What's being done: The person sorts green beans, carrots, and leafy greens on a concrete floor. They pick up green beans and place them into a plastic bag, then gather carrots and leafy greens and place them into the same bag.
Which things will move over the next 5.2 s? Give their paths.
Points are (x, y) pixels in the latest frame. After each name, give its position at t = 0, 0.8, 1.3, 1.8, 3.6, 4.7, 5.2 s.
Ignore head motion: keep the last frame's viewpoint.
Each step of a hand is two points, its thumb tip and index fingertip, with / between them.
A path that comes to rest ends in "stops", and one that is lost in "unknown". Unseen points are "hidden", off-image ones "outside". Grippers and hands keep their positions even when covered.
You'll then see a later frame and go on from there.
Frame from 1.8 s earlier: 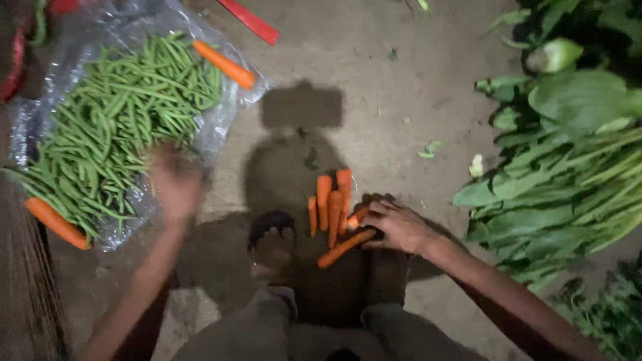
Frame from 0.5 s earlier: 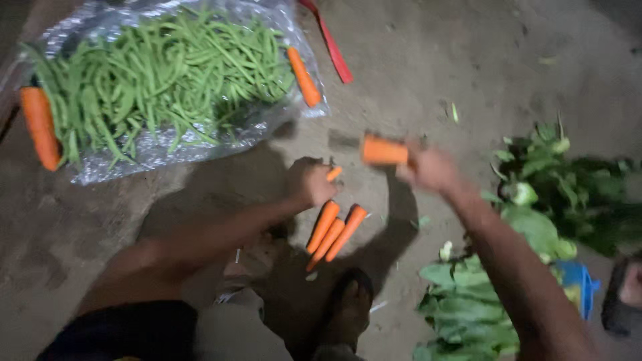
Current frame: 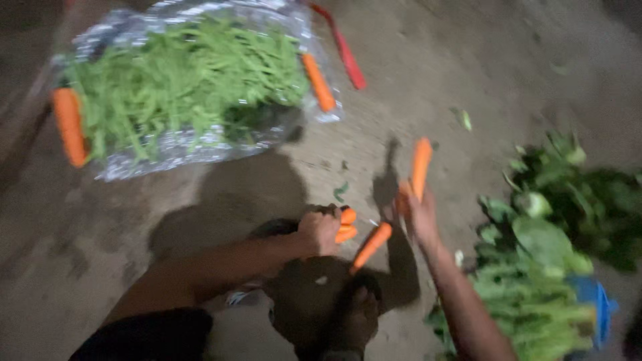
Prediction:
bunch of carrots: (351, 229) (340, 178) (193, 81) (134, 60) (169, 76) stops
left hand: (340, 247)/(335, 220) (345, 164)/(352, 165) (205, 57)/(213, 60) (136, 46)/(114, 29) (118, 88)/(86, 60) (210, 67)/(198, 61) unknown
right hand: (405, 187)/(402, 192) (373, 206)/(379, 203) (227, 86)/(219, 91) (169, 80)/(167, 81) (368, 268)/(362, 252) (366, 251)/(363, 234) (433, 253)/(442, 244)

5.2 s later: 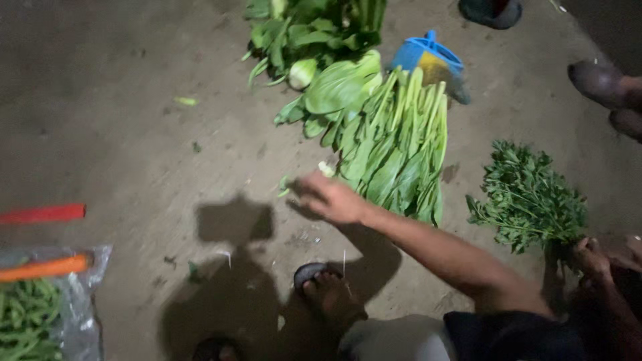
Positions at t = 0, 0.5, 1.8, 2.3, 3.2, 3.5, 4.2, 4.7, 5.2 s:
bunch of long-stemmed leafy greens: (393, 150) (393, 150) (345, 207) (227, 171) (212, 173) (206, 187) (156, 243) stops
single stalk of leafy greens: hidden hidden hidden hidden (258, 161) (237, 163) (229, 209) (189, 252) outside
right hand: (314, 199)/(310, 184) (455, 133)/(464, 149) (379, 213)/(338, 208) (220, 254)/(205, 256) (292, 169)/(294, 173) (278, 198)/(274, 201) (226, 256)/(225, 263) (200, 295)/(182, 271) outside

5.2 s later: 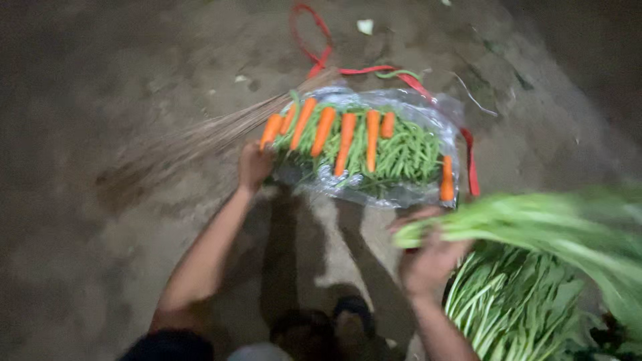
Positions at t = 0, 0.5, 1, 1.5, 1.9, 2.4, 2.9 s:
large thick carrot: (270, 131) (270, 131) (270, 131) (270, 131) (238, 224) (317, 153) (351, 129)
single stalk of leafy greens: (522, 223) (321, 100) (296, 101) (290, 109) stops
brown stick broom: (201, 143) (212, 136) (202, 134) (158, 153) (158, 153) (158, 153) hidden
left hand: (279, 136)/(271, 143) (234, 131)/(217, 104) (180, 169)/(161, 151) (246, 176)/(226, 168) (228, 178)/(228, 181) (316, 177)/(310, 152) (338, 149)/(347, 130)
right hand: (434, 221)/(455, 199) (291, 145)/(309, 129) (272, 166)/(292, 139) (289, 205)/(307, 176) (252, 248)/(262, 217) (331, 166)/(344, 144) (418, 272)/(438, 269)

